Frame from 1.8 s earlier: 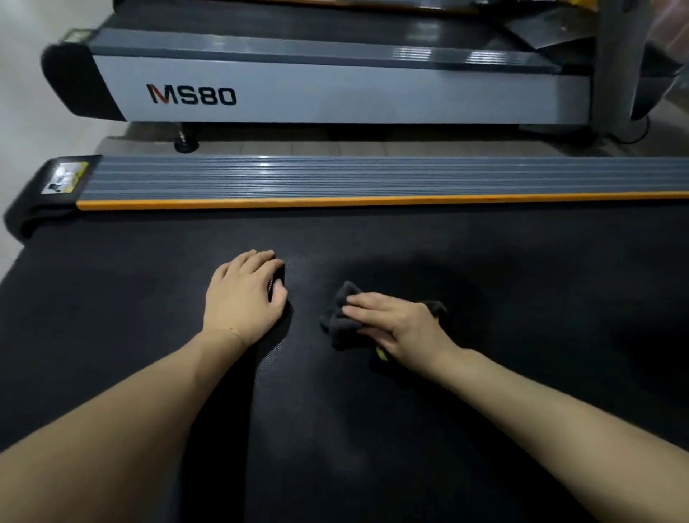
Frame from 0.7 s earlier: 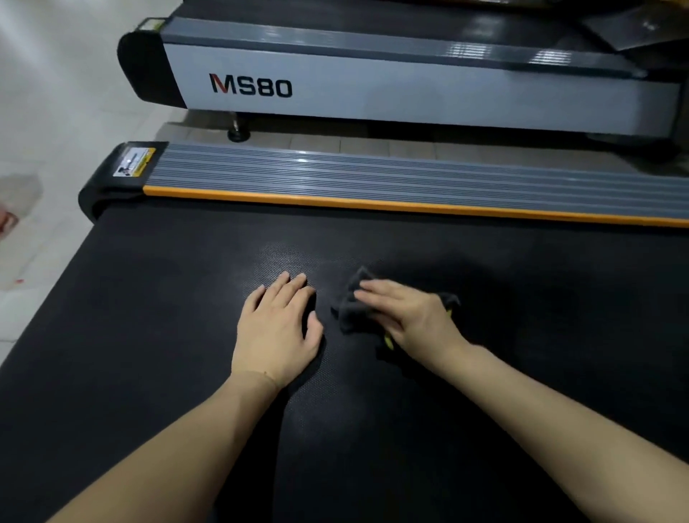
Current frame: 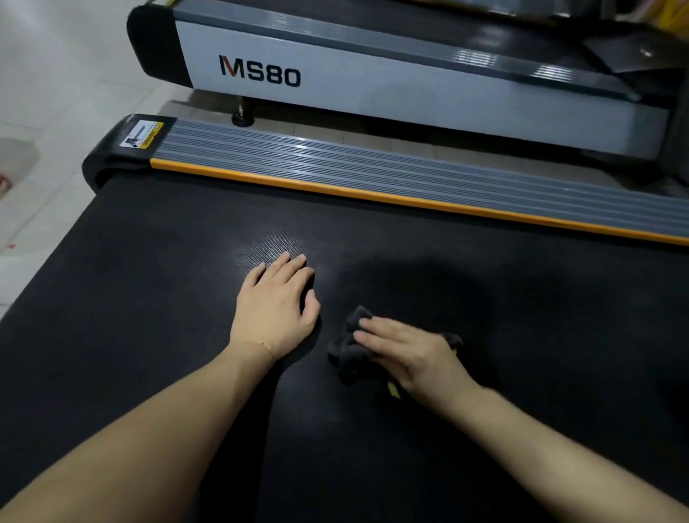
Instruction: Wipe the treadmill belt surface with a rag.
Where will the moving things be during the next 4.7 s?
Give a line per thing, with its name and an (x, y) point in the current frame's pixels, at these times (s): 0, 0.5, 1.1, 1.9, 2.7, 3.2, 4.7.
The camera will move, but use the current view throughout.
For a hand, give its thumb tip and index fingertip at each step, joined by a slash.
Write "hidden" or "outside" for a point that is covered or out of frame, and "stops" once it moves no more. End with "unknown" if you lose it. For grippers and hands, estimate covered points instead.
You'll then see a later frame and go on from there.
dark gray rag with yellow patch: (369, 350) (368, 347) (434, 363) (493, 352) (485, 350) (491, 479) (362, 363)
left hand: (307, 292)/(306, 275) (306, 297)/(307, 285) (358, 375)/(354, 350) (372, 386)/(369, 363) (349, 435)/(348, 405) (338, 507)/(345, 466) (244, 516)/(249, 457)
right hand: (374, 355)/(360, 334) (363, 347)/(355, 324) (432, 366)/(422, 343) (496, 345)/(481, 327) (472, 344)/(468, 322) (480, 467)/(470, 441) (350, 351)/(345, 328)

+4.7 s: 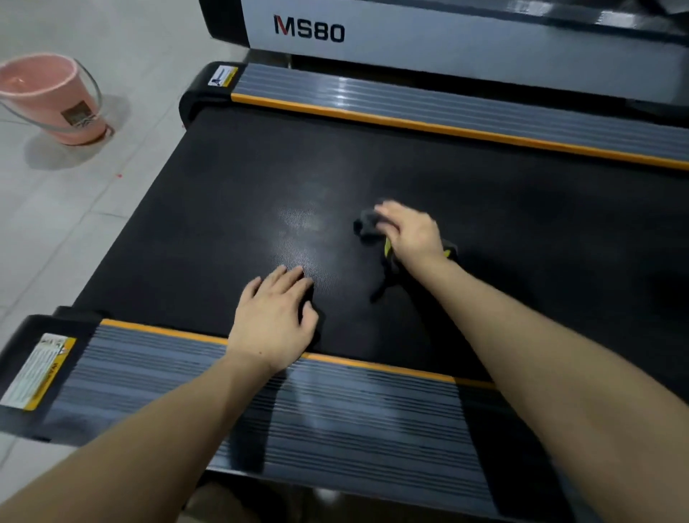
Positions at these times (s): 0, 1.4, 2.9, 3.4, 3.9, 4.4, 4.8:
dark gray rag with yellow patch: (390, 237) (439, 341) (394, 297) (327, 278) (344, 235) (378, 155) (277, 143)
left hand: (308, 305)/(309, 284) (299, 314)/(303, 299) (291, 315)/(297, 302) (249, 290)/(254, 272) (273, 241)/(278, 219) (269, 167)/(275, 155) (229, 156)/(234, 148)
right hand: (381, 227)/(378, 211) (424, 339)/(435, 313) (397, 306)/(386, 282) (325, 276)/(327, 242) (328, 235)/(333, 211) (366, 143)/(375, 134) (256, 133)/(262, 122)

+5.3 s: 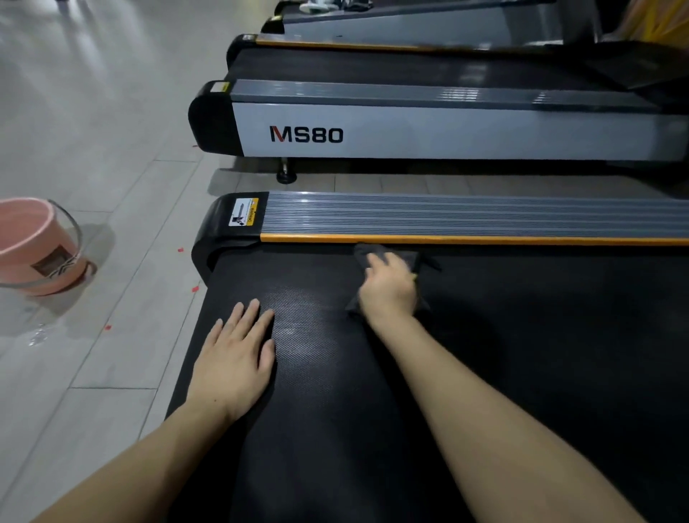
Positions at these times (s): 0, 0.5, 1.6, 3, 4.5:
dark gray rag with yellow patch: (385, 278) (430, 282) (427, 291) (448, 313) (320, 357)
right hand: (368, 276)/(371, 264) (420, 273)/(422, 258) (415, 280)/(414, 262) (435, 306)/(443, 286) (309, 368)/(297, 348)

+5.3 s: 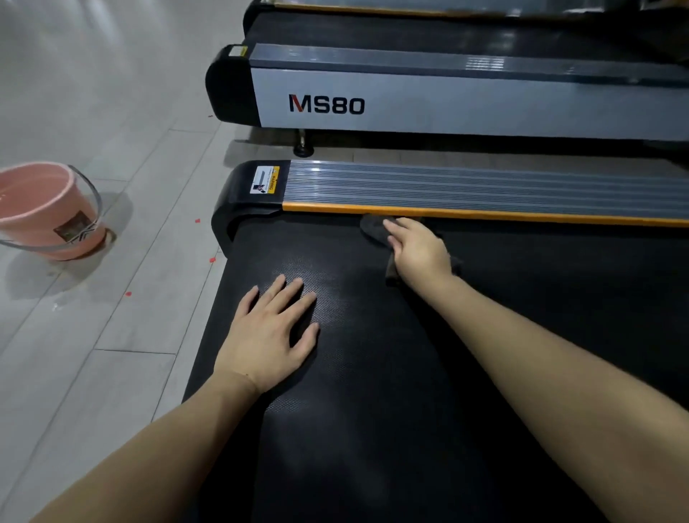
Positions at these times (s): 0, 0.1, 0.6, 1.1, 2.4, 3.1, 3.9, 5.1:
dark gray rag with yellow patch: (403, 248) (402, 268) (433, 250) (457, 252) (455, 342) (405, 489) (355, 330) (307, 367)
left hand: (313, 324)/(309, 294) (312, 326)/(311, 296) (313, 326)/(314, 298) (332, 351)/(332, 323) (304, 449)/(306, 405) (260, 486)/(259, 398) (231, 426)/(235, 394) (215, 410)/(222, 377)
right hand: (391, 233)/(385, 219) (391, 264)/(385, 245) (419, 242)/(415, 227) (445, 243)/(440, 228) (440, 336)/(427, 314) (402, 513)/(377, 493) (343, 323)/(334, 304) (292, 370)/(280, 350)

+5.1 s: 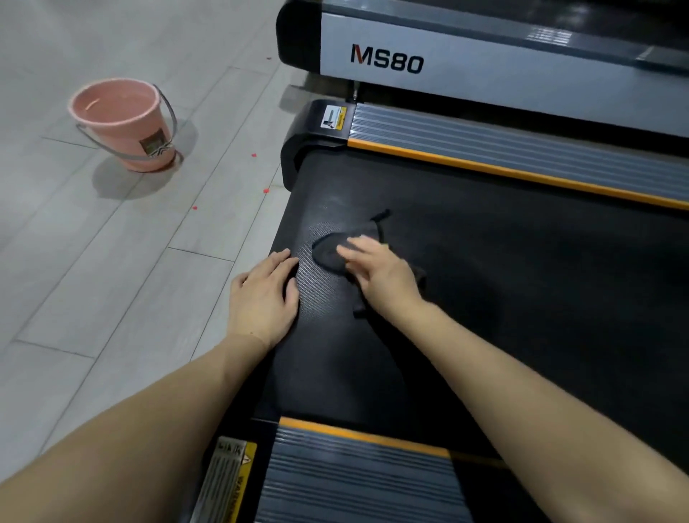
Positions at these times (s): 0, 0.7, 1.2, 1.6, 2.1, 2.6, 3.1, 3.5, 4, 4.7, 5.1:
dark gray rag with yellow patch: (361, 264) (431, 374) (464, 354) (482, 309) (483, 397) (382, 385) (331, 373) (311, 301) (307, 248) (316, 198) (329, 171)
left hand: (290, 282)/(294, 262) (341, 353)/(342, 330) (365, 376)/(361, 347) (360, 380)/(358, 347) (351, 384)/(352, 361) (276, 400)/(281, 371) (243, 377)/(252, 349) (215, 356)/(223, 328) (220, 334)/(228, 311) (250, 280)/(252, 255) (253, 301)/(258, 280)
right hand: (349, 265)/(341, 249) (432, 387)/(413, 369) (466, 366)/(449, 347) (479, 310)/(468, 291) (489, 415)/(469, 396) (386, 394)/(366, 385) (330, 384)/(312, 373) (304, 307)/(292, 295) (297, 244)/(289, 232) (308, 197)/(300, 186) (322, 158)/(316, 150)

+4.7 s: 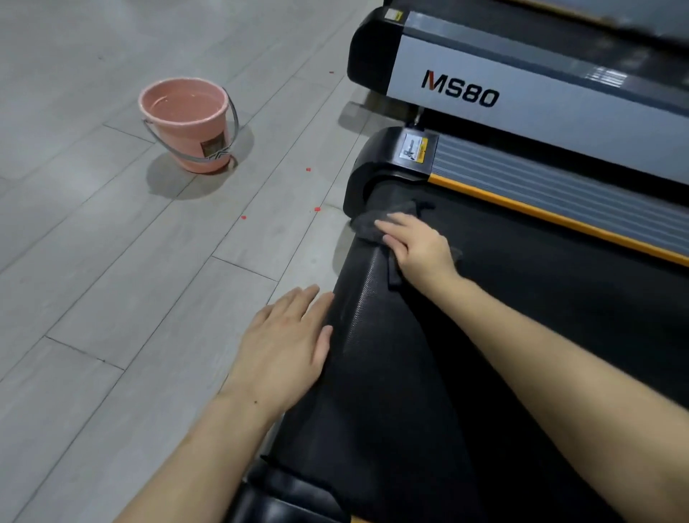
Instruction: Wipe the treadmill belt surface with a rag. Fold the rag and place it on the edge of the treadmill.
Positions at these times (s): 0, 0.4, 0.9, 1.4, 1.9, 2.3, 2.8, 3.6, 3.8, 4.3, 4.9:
dark gray rag with yellow patch: (396, 237) (408, 206) (417, 210) (393, 214) (361, 359) (387, 439) outside outside outside outside outside
left hand: (323, 327)/(324, 297) (320, 350)/(324, 323) (336, 353)/(340, 321) (337, 353)/(343, 318) (280, 355)/(280, 323) (285, 412)/(288, 372) outside/(353, 508) outside outside outside outside
right hand: (387, 235)/(379, 222) (405, 192)/(397, 182) (413, 195)/(406, 184) (388, 203)/(379, 194) (355, 373)/(343, 356) (390, 466)/(365, 449) outside outside outside outside outside

